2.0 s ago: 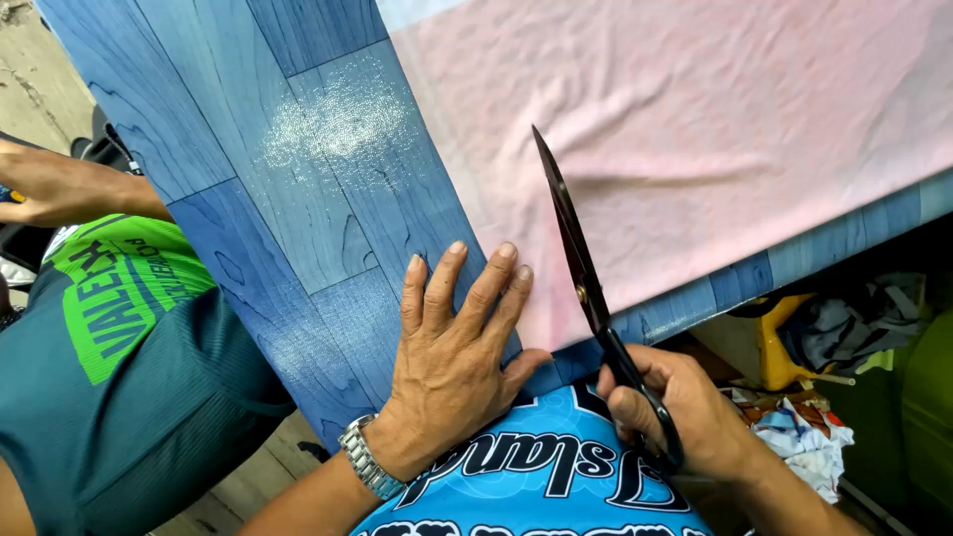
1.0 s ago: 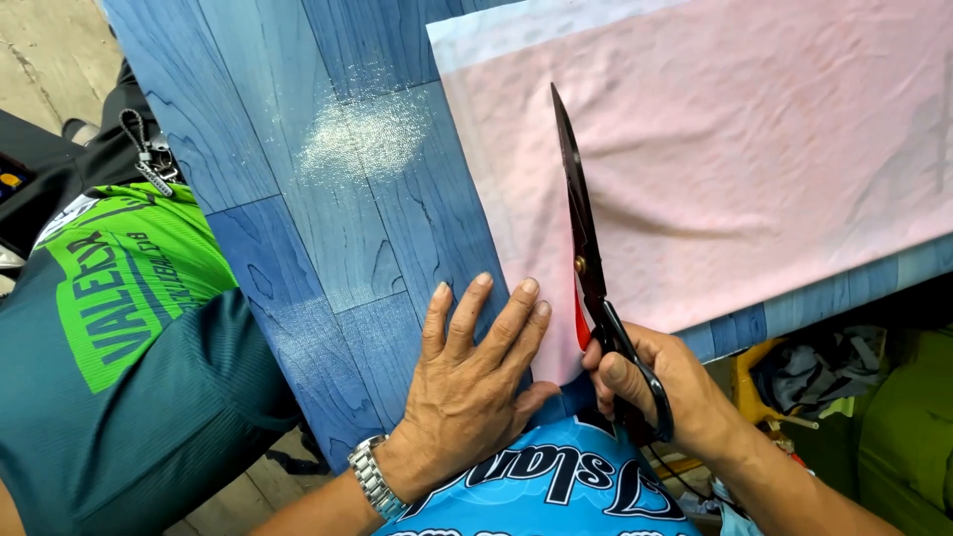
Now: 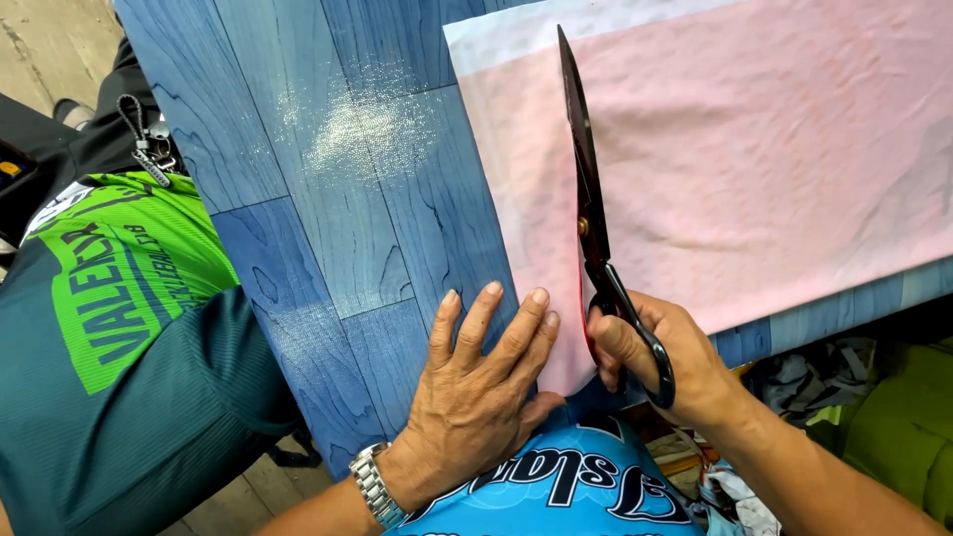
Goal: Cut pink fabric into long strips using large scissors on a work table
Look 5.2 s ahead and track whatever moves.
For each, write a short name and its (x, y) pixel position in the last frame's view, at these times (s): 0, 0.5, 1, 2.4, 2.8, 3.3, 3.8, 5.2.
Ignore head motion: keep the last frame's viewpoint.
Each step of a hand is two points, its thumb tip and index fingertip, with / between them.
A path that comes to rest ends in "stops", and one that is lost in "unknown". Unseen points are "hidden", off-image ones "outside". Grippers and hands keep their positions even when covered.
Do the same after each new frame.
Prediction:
large black scissors: (593, 235) (589, 201) (586, 190) (673, 453) (660, 430) (657, 420) (654, 415) (658, 384)
pink fabric strip: (526, 205) (534, 203) (535, 210) (470, 220) (454, 183) stops
left hand: (557, 394)/(555, 319) (557, 397)/(555, 319) (556, 395)/(554, 320) (624, 389)/(623, 370) (642, 373)/(615, 295) (631, 368)/(612, 295) (636, 373)/(613, 295) (639, 371)/(612, 291)
right hand: (595, 326)/(602, 352) (599, 286)/(592, 316) (577, 276)/(609, 314) outside (680, 523)/(661, 509) (673, 514)/(653, 497) (669, 508)/(651, 492) (661, 473)/(667, 482)

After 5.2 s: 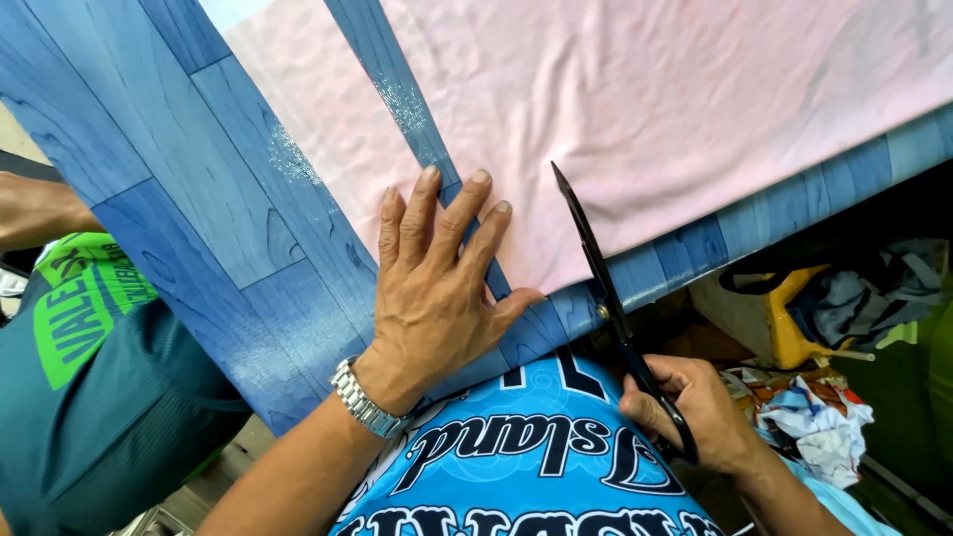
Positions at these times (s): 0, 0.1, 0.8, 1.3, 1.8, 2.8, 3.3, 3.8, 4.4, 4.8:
large black scissors: (614, 310) (611, 309) (604, 275) (593, 243) (597, 235) (557, 150) (562, 140) (538, 80) (527, 62) (523, 48)
pink fabric strip: hidden hidden hidden (497, 130) (495, 124) (491, 109) (495, 105) (498, 111) stops
left hand: (551, 291)/(506, 211) (550, 291)/(506, 210) (545, 285)/(501, 205) (537, 288)/(503, 207) (535, 278)/(499, 204) (536, 276)/(501, 201) (529, 267)/(500, 198) (534, 278)/(503, 202) (534, 291)/(503, 205) (535, 297)/(503, 203)
right hand: (619, 400)/(636, 410) (622, 406)/(628, 412) (604, 364)/(627, 379) (608, 334)/(600, 345) (600, 329)/(613, 338) (576, 244)/(572, 264) (565, 232)/(589, 261) (563, 167)/(554, 202) (545, 145)/(567, 194) (534, 141)/(570, 175)

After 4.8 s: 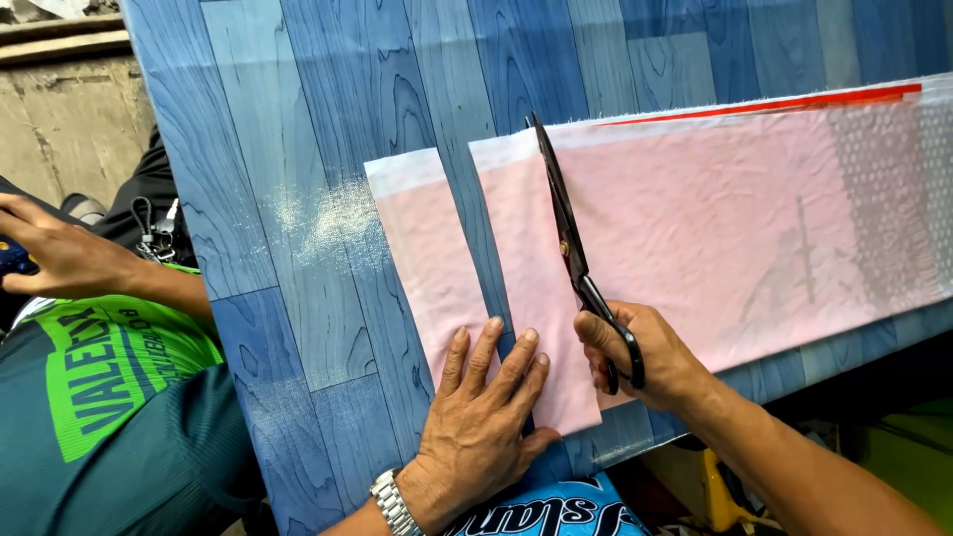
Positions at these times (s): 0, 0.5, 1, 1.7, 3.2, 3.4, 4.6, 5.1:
large black scissors: (573, 253) (604, 272) (533, 403) (531, 436) (545, 416) (644, 414) (716, 447) (670, 503)
pink fabric strip: (433, 280) (433, 280) (454, 329) (464, 357) hidden hidden hidden hidden
pink fabric strip: (532, 283) (522, 286) (533, 299) (543, 307) hidden (464, 337) stops
left hand: (553, 437)/(544, 358) (548, 432)/(542, 376) (454, 225)/(465, 199) (502, 158)/(490, 166) unknown
right hand: (575, 318)/(592, 344) (590, 366)/(602, 365) (586, 428)/(593, 450) (590, 441)/(585, 435) (549, 484)/(551, 468) (602, 483)/(611, 481) (741, 530)/(713, 522) outside

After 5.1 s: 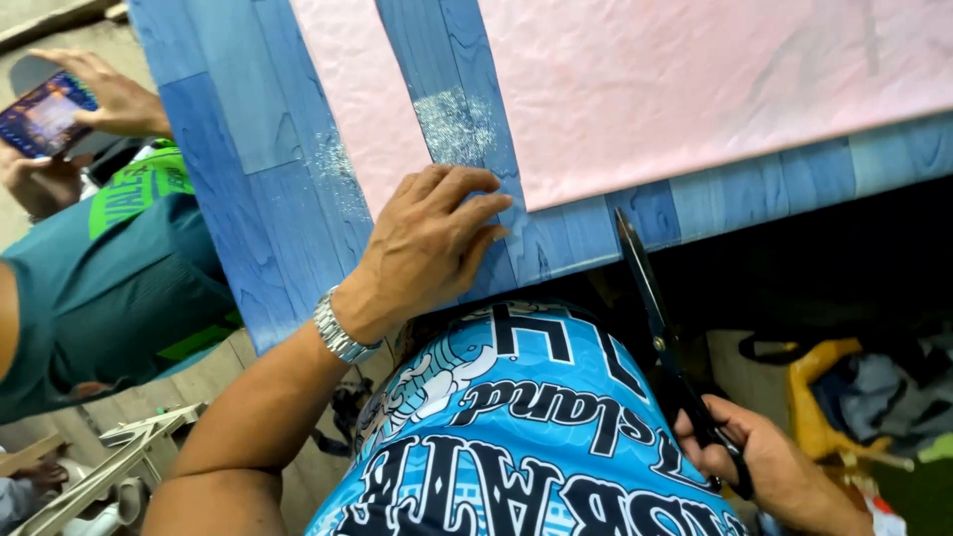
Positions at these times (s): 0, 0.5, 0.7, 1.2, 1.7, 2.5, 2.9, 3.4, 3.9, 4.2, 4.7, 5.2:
large black scissors: (663, 344) (640, 313) (626, 296) (625, 295) (644, 307) (684, 371) (647, 312) (625, 278) (620, 270) stops
left hand: (503, 226)/(507, 205) (510, 227)/(503, 220) (516, 233)/(512, 224) (522, 221)/(524, 188) (523, 172)/(549, 145) (558, 178)/(568, 176) (549, 180)/(566, 179) (538, 187)/(562, 187) stops
right hand: (692, 444)/(679, 435) (695, 405)/(658, 397) (677, 383)/(640, 380) (675, 379)/(641, 380) (702, 395)/(657, 392) (746, 454)/(692, 461) (674, 406)/(651, 405) (640, 372)/(619, 362) (629, 363)/(612, 354) (628, 361)/(611, 352) (616, 350)/(615, 354) (612, 350)/(624, 363)

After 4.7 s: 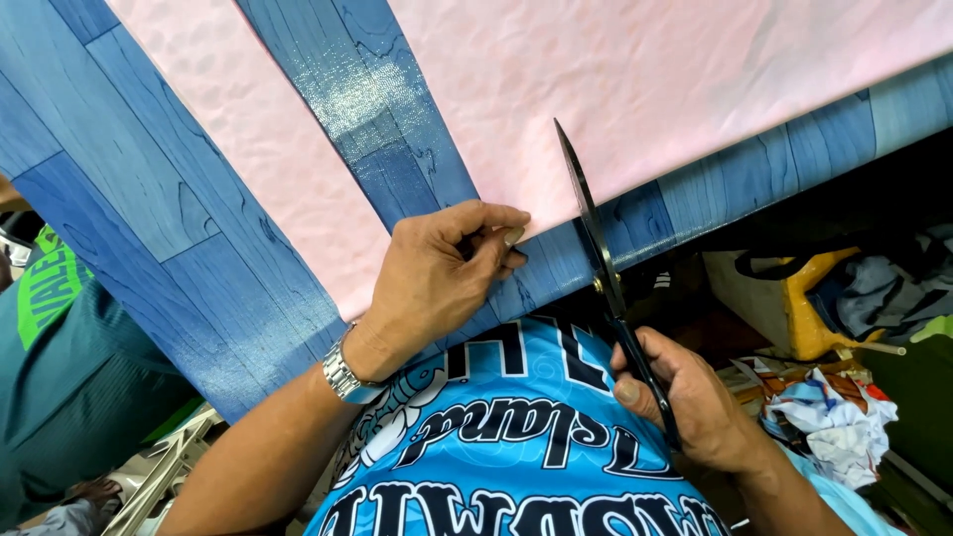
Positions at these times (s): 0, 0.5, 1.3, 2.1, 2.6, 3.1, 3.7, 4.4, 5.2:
large black scissors: (608, 284) (610, 288) (598, 241) (588, 190) (573, 145) (566, 128) (542, 55) (508, 1) outside
pink fabric strip: hidden hidden (438, 17) (435, 8) (432, 5) outside outside outside outside
right hand: (616, 384)/(616, 377) (612, 381)/(626, 387) (590, 332)/(616, 348) (580, 292)/(598, 302) (579, 250)/(587, 268) (552, 230)/(591, 252) (555, 168)/(562, 187) (534, 106)/(540, 147) (523, 48)/(527, 107)

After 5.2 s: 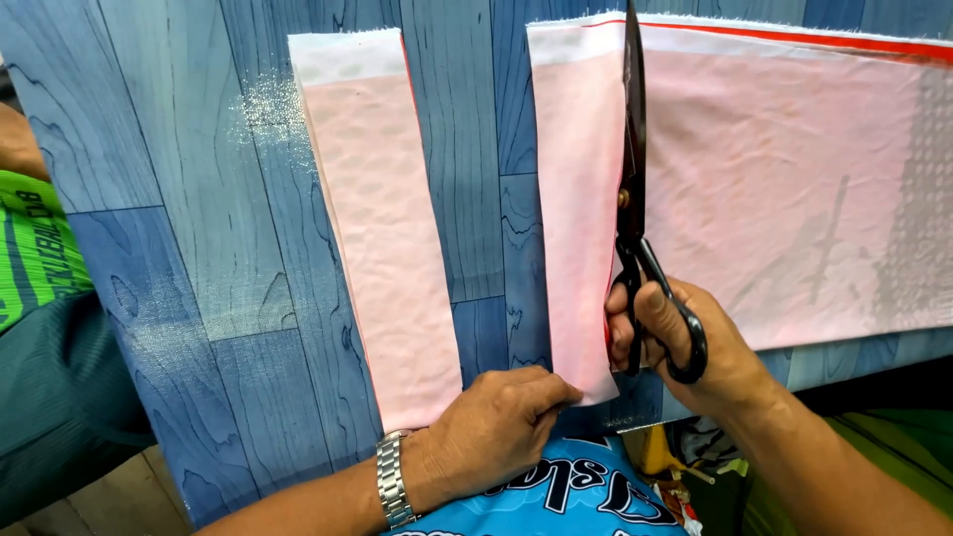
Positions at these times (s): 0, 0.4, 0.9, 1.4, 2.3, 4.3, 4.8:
large black scissors: (631, 203) (629, 188) (647, 185) (638, 359) (556, 421) (457, 433) (681, 403)
pink fabric strip: (578, 211) (577, 210) (568, 238) (580, 265) (582, 269) (402, 212) (414, 327)
left hand: (555, 406)/(580, 397) (557, 405)/(579, 398) (555, 406)/(576, 400) (591, 485)/(597, 481) (581, 84)/(575, 36) (355, 24)/(311, 36) (423, 392)/(427, 355)
right hand: (646, 291)/(610, 307) (628, 279)/(618, 306) (616, 302)/(630, 305) (601, 430)/(626, 425) (601, 433)/(609, 420) (486, 490)/(501, 480) (635, 479)/(628, 473)

